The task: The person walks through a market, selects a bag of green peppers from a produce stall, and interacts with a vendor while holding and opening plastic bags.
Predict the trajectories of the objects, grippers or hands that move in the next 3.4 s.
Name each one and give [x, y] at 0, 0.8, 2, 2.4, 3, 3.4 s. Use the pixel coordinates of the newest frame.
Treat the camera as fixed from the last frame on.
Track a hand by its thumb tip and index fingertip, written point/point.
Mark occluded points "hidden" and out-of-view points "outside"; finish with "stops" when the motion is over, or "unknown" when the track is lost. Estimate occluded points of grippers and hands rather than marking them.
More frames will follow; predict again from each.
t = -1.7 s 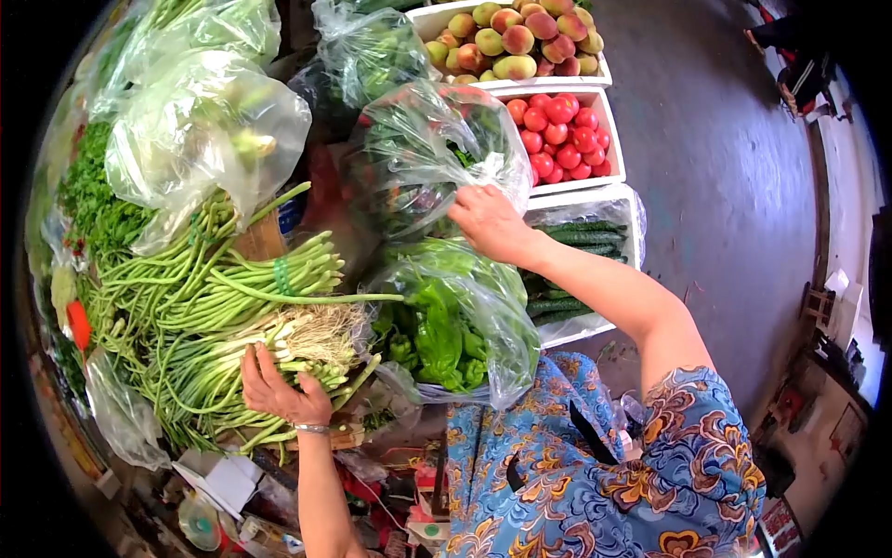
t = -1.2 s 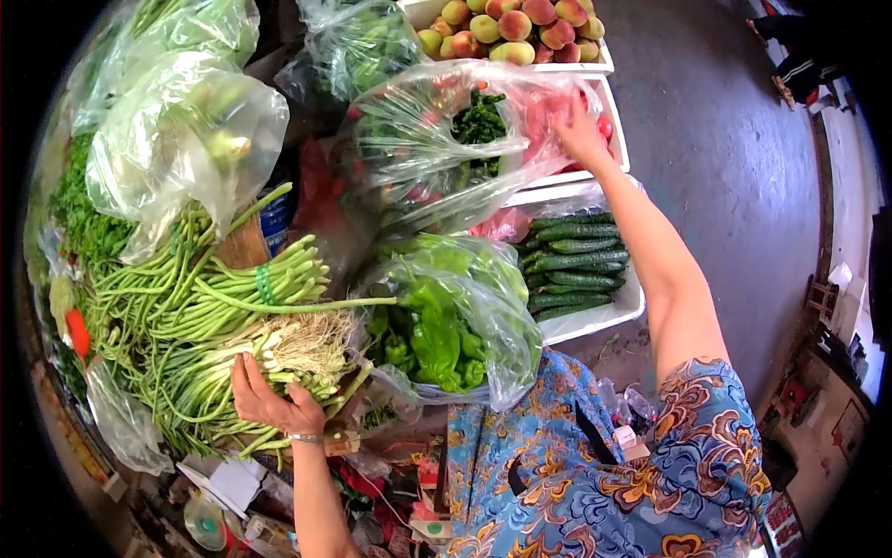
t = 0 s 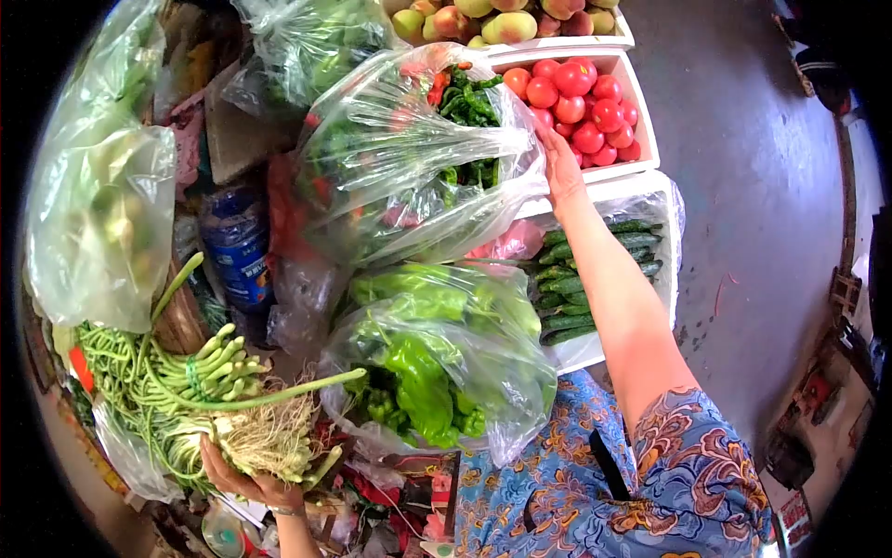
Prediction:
clear bag of small green and red chili peppers: [422, 153] [409, 151] [401, 153] [396, 160] [386, 156] [386, 156]
right hand: [549, 132]/[531, 123] [387, 184]/[402, 118] [399, 195]/[389, 157] [272, 163]/[267, 128] [399, 173]/[385, 162] [390, 178]/[379, 165]

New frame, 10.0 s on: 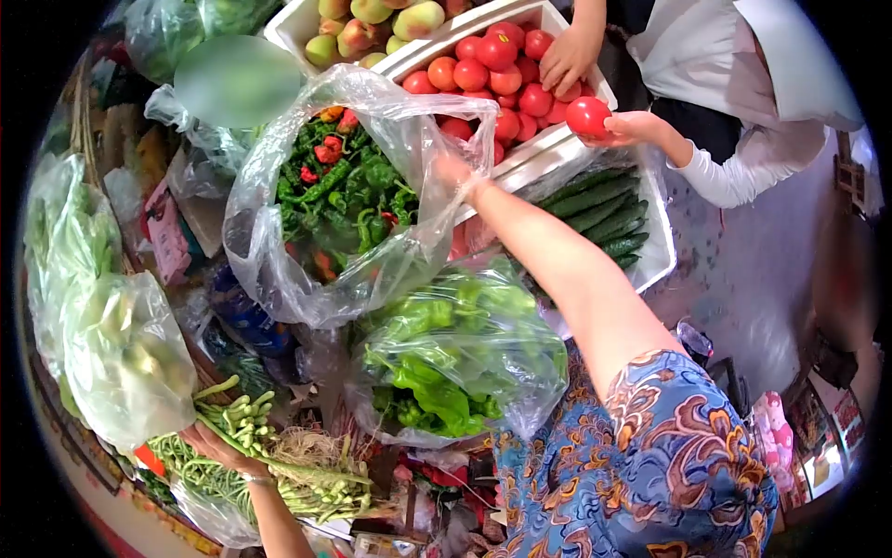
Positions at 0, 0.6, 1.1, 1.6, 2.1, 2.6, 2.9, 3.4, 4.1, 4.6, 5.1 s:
left hand: [202, 434]/[179, 412] [212, 433]/[186, 412] [198, 429]/[173, 409] [204, 420]/[172, 409] [194, 419]/[168, 406] [194, 422]/[162, 409] [193, 422]/[163, 410] [192, 425]/[161, 412] [196, 403]/[161, 394] [528, 557]/outside [584, 504]/[568, 492]
right hand: [418, 144]/[418, 118] [380, 182]/[395, 140] [474, 221]/[486, 184] [526, 292]/[526, 266] [491, 319]/[510, 285] [488, 318]/[507, 281] [520, 302]/[528, 271] [626, 389]/[631, 361] [660, 402]/[665, 384] [692, 398]/[690, 386] [727, 317]/[724, 311]

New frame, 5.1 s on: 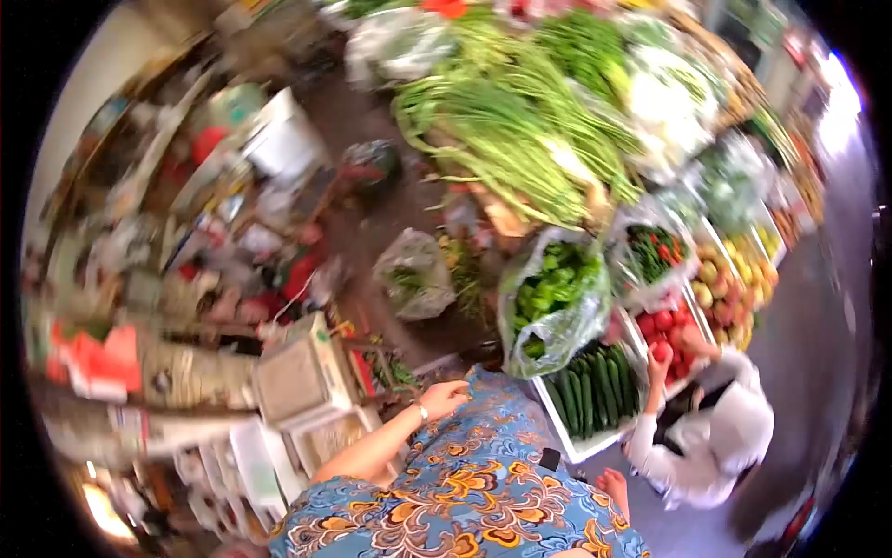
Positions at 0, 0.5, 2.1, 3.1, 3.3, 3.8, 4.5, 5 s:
pink plastic bag: hidden hidden hidden [572, 432] [585, 434] [609, 408] [594, 410] [612, 409]
pink plastic bag: hidden hidden hidden [576, 436] [577, 444] [580, 429] [553, 362] [572, 457]
left hand: [466, 398]/[466, 385] [376, 413]/[373, 400] unknown
right hand: [603, 474]/[602, 473] [630, 386]/[629, 391] unknown

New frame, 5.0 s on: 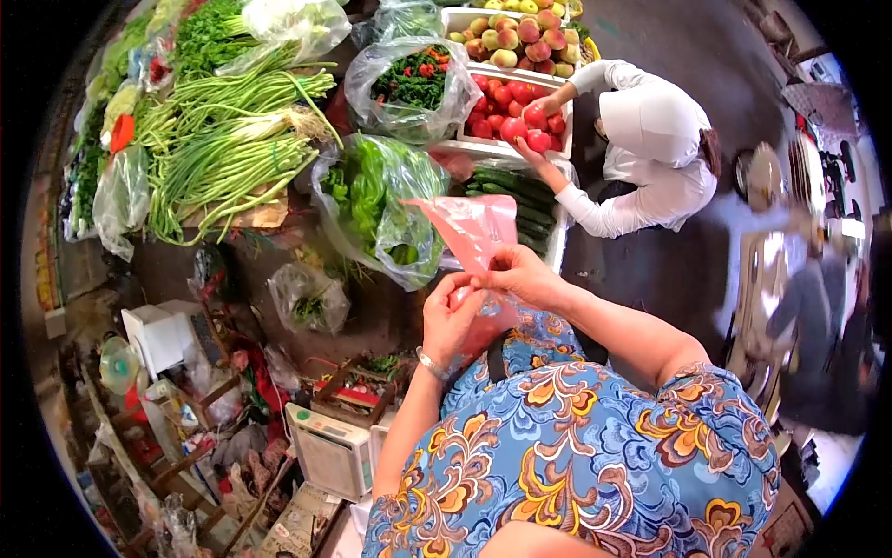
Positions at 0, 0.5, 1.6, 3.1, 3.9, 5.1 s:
pink plastic bag: [474, 244] [489, 250] [461, 291] [461, 175] [521, 163] [521, 163]
pink plastic bag: [474, 324] [470, 318] [437, 329] [401, 261] [477, 263] [580, 300]
left hand: [481, 292]/[475, 281] [469, 289]/[469, 285] [419, 286]/[416, 300] [396, 236]/[400, 229] [498, 242]/[516, 213] [594, 281]/[611, 256]
right hand: [478, 278]/[478, 277] [477, 274]/[485, 270] [514, 269]/[505, 224] [442, 221]/[430, 196] [552, 219]/[534, 189] [637, 289]/[639, 265]

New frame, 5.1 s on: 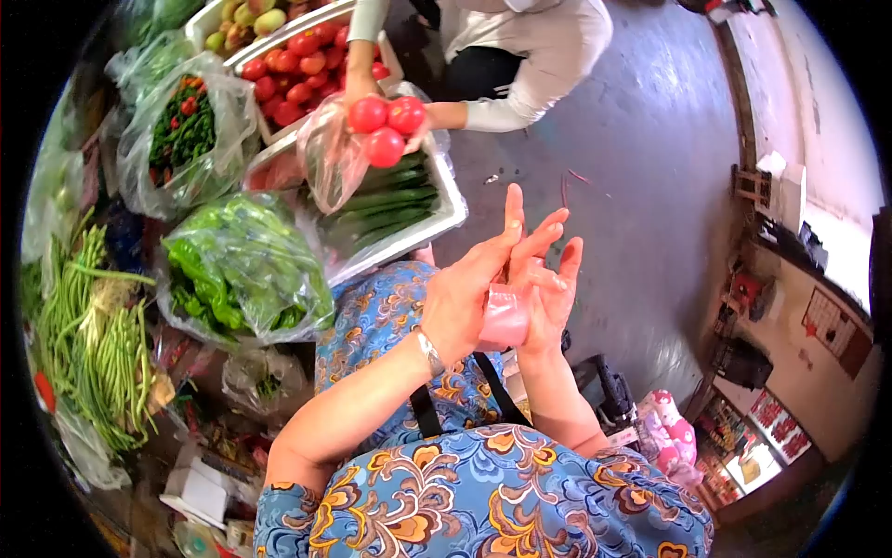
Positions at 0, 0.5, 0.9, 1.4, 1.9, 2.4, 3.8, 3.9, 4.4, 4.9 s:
pink plastic bag: [502, 318] [548, 319] [540, 320] [542, 304] [536, 294] [537, 298] [532, 301] [529, 308] [528, 323] [527, 325]
left hand: [510, 279]/[518, 224] [562, 297]/[587, 249] [565, 293]/[588, 261] [561, 281]/[583, 258] [556, 277]/[577, 259] [551, 289]/[579, 256] [559, 286]/[574, 271] [555, 281]/[565, 272] [538, 294]/[567, 278] [536, 299]/[567, 282]
right hand: [581, 245]/[570, 212] [628, 302]/[637, 275] [618, 315]/[628, 293] [613, 301]/[621, 282] [609, 295]/[618, 278] [608, 297]/[617, 281] [592, 304]/[601, 287] [591, 306]/[600, 289] [590, 318]/[599, 302] [587, 319]/[596, 304]

